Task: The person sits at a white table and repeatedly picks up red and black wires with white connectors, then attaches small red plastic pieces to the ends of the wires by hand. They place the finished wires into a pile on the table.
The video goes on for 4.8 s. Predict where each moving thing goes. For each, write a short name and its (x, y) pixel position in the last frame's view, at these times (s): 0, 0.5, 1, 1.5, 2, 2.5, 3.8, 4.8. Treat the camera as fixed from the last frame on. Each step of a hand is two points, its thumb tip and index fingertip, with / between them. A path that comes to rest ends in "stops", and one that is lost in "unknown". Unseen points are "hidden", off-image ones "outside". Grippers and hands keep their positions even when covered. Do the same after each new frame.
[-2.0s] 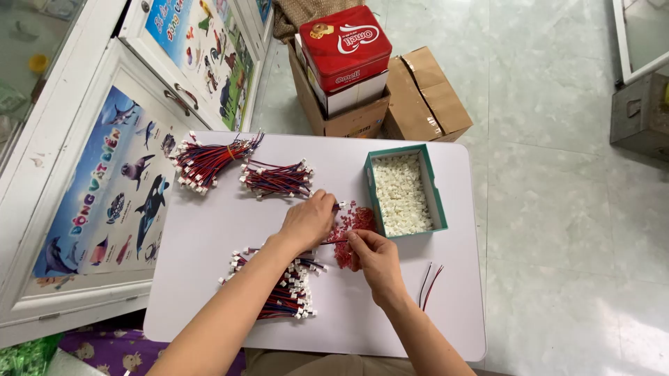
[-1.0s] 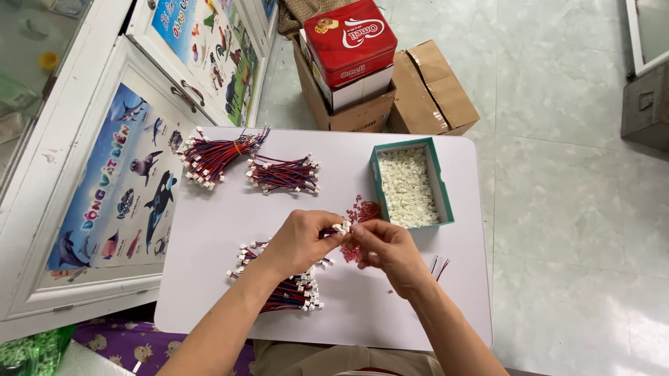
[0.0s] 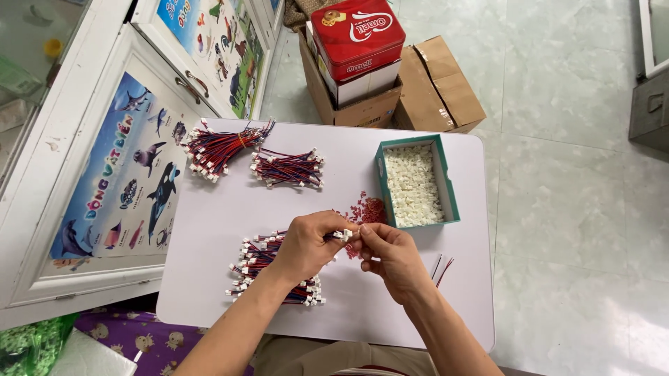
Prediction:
bunch of red and black wires with white connectors: (334, 236) (331, 234) (325, 219) (294, 194) (339, 202) (330, 209) (323, 220) (326, 229)
red and black wire with white connectors: hidden hidden hidden (306, 231) (329, 230) (340, 222) (340, 230) (347, 235)
left hand: (344, 239)/(354, 227) (354, 238)/(352, 231) (342, 235)/(338, 232) (307, 203)/(299, 201) (335, 209)/(335, 199) (338, 221)/(328, 216) (339, 229)/(341, 225) (343, 237)/(344, 228)
right hand: (365, 225)/(358, 238) (364, 231)/(359, 236) (348, 231)/(350, 240) (334, 234)/(331, 228) (343, 237)/(343, 231) (351, 224)/(345, 227) (350, 229)/(339, 226) (358, 231)/(351, 239)

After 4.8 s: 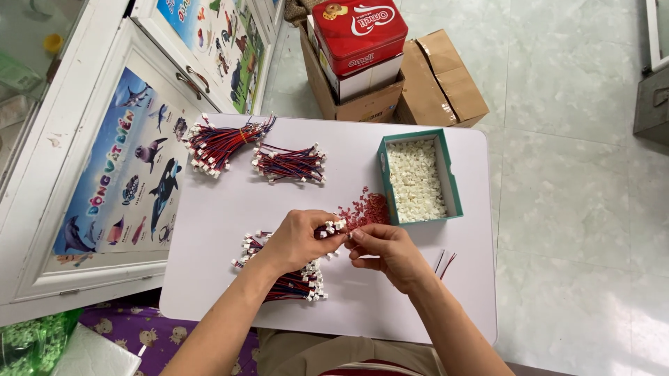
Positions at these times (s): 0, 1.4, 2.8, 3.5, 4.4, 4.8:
bunch of red and black wires with white connectors: (325, 230) (334, 197) (341, 209) (329, 212) (315, 210) (312, 202)
red and black wire with white connectors: hidden (310, 239) (337, 238) (348, 222) (338, 213) (326, 211)
left hand: (341, 238)/(343, 228) (334, 204)/(332, 194) (337, 217)/(334, 208) (350, 220)/(348, 214) (336, 213)/(332, 209) (331, 218)/(328, 211)
right hand: (358, 231)/(350, 239) (319, 248)/(323, 243) (354, 243)/(347, 243) (358, 217)/(347, 217) (351, 206)/(344, 212) (336, 213)/(333, 221)

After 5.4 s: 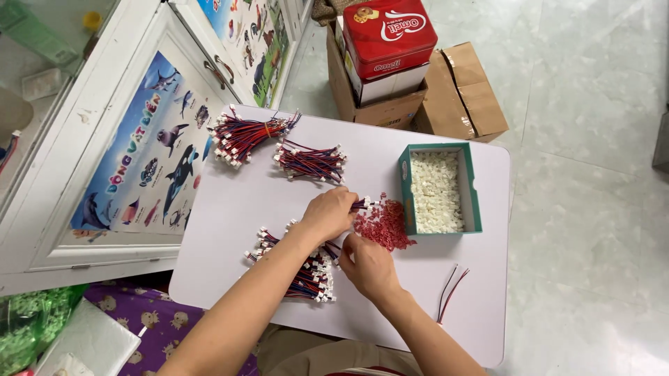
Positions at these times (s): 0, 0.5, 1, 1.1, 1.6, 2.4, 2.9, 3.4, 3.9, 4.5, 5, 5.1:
bunch of red and black wires with white connectors: (358, 206) (364, 210) (364, 212) (362, 212) (358, 212) (342, 212) (346, 210) (343, 209) (343, 213) (350, 223) (344, 211) (345, 224)
red and black wire with white connectors: (333, 245) (345, 240) (352, 237) (353, 236) (362, 226) (361, 217) (364, 214) (365, 212) (362, 218) (364, 227) (356, 226) (355, 227)
left hand: (353, 217)/(351, 205) (354, 219)/(354, 209) (351, 221)/(353, 210) (349, 223)/(350, 211) (361, 223)/(358, 210) (362, 223)/(361, 213) (363, 216)/(360, 209) (364, 217)/(361, 210) (360, 226)/(359, 215) (355, 230)/(361, 219) (363, 230)/(362, 221) (353, 232)/(349, 232)
right hand: (344, 254)/(349, 252) (355, 245)/(351, 241) (368, 235)/(362, 233) (370, 233)/(363, 232) (373, 220)/(366, 225) (371, 217)/(359, 217) (368, 215)/(363, 225) (374, 213)/(361, 216) (368, 224)/(367, 217) (370, 227)/(370, 231) (362, 228)/(359, 235) (360, 229)/(356, 236)

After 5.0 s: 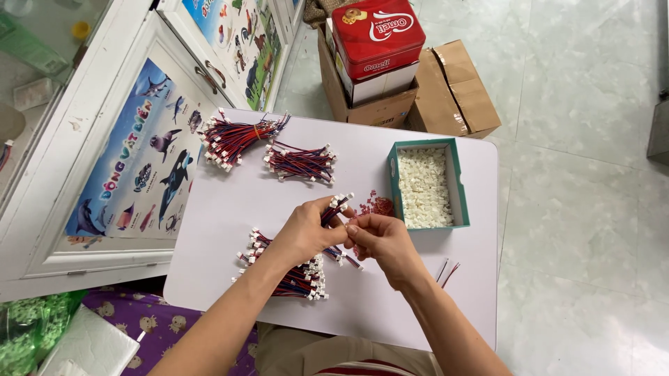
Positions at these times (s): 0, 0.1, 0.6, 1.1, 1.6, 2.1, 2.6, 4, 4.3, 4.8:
bunch of red and black wires with white connectors: (331, 210) (333, 223) (350, 209) (364, 205) (351, 224) (295, 218) (274, 215) (288, 176) (339, 206) (341, 210)
red and black wire with white connectors: hidden hidden (344, 247) (355, 238) (352, 236) (312, 229) (296, 224) hidden hidden hidden
red and black wire with white connectors: hidden hidden hidden hidden hidden hidden hidden (305, 240) (311, 243) (325, 242)
left hand: (350, 228)/(349, 219) (342, 230)/(338, 231) (353, 216)/(346, 211) (359, 217)/(357, 203) (345, 221)/(357, 205) (305, 227)/(311, 216) (287, 225)/(294, 217) (301, 182)/(303, 195) (337, 215)/(340, 204) (335, 217)/(333, 210)
right hand: (350, 226)/(348, 233) (349, 227)/(345, 234) (356, 258)/(356, 252) (372, 242)/(366, 240) (358, 234)/(353, 234) (324, 231)/(317, 235) (307, 229)/(314, 216) (325, 260)/(332, 256) (329, 260)/(332, 254) (336, 247)/(339, 248)

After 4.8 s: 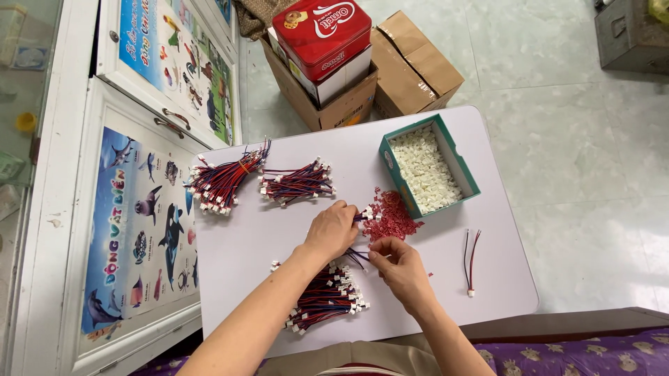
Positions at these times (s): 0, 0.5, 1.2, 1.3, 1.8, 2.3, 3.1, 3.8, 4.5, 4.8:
bunch of red and black wires with white connectors: (359, 216) (355, 218) (351, 213) (355, 218) (354, 217) (350, 223) (342, 229) (318, 215) (345, 212) (324, 215)
red and black wire with white connectors: (356, 253) (358, 248) (338, 261) (340, 259) (350, 250) (358, 242) (355, 235) hidden hidden hidden
red and black wire with white connectors: hidden hidden hidden hidden hidden hidden hidden (327, 246) (335, 246) (344, 236)
left hand: (356, 225)/(351, 219) (352, 226)/(347, 221) (351, 223)/(345, 215) (346, 223)/(347, 217) (352, 227)/(344, 220) (363, 229)/(354, 231) (354, 237)/(349, 231) (330, 219)/(332, 223) (341, 220)/(334, 212) (340, 224)/(341, 215)
right hand: (370, 254)/(371, 253) (372, 249)/(369, 248) (370, 257)/(367, 253) (369, 251)/(366, 250) (366, 240)/(363, 244) (372, 231)/(365, 237) (366, 234)/(361, 240) (346, 237)/(346, 233) (346, 252)/(347, 245) (355, 242)/(354, 241)

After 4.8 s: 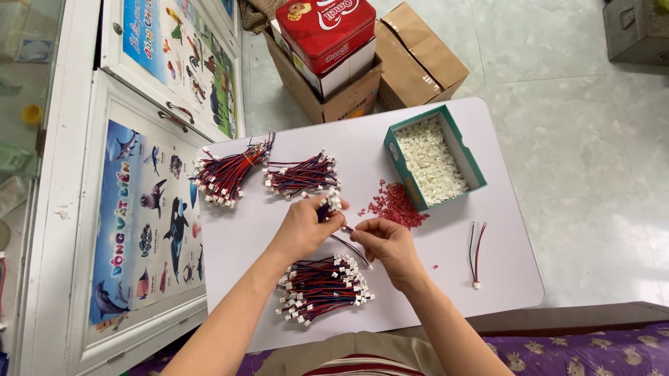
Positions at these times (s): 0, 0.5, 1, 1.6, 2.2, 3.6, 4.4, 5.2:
bunch of red and black wires with white connectors: (326, 208) (332, 215) (336, 219) (338, 224) (328, 214) (353, 212) (346, 224) (338, 215)
red and black wire with white connectors: (346, 229) (349, 230) (352, 223) (354, 224) (351, 228) (367, 220) (361, 227) hidden
red and black wire with white connectors: (350, 248) (350, 248) (350, 248) (350, 248) (350, 248) (350, 248) hidden (369, 248)
left hand: (342, 217)/(343, 208) (349, 219)/(348, 217) (352, 223)/(356, 215) (347, 234)/(350, 223) (350, 227)/(351, 223) (365, 220)/(359, 218) (354, 234)/(350, 228) (357, 227)/(349, 227)
right hand: (357, 235)/(356, 234) (362, 231)/(360, 228) (360, 219)/(356, 221) (362, 223)/(357, 227) (360, 226)/(356, 231) (374, 223)/(369, 226) (370, 230)/(364, 234) (381, 218)/(374, 220)

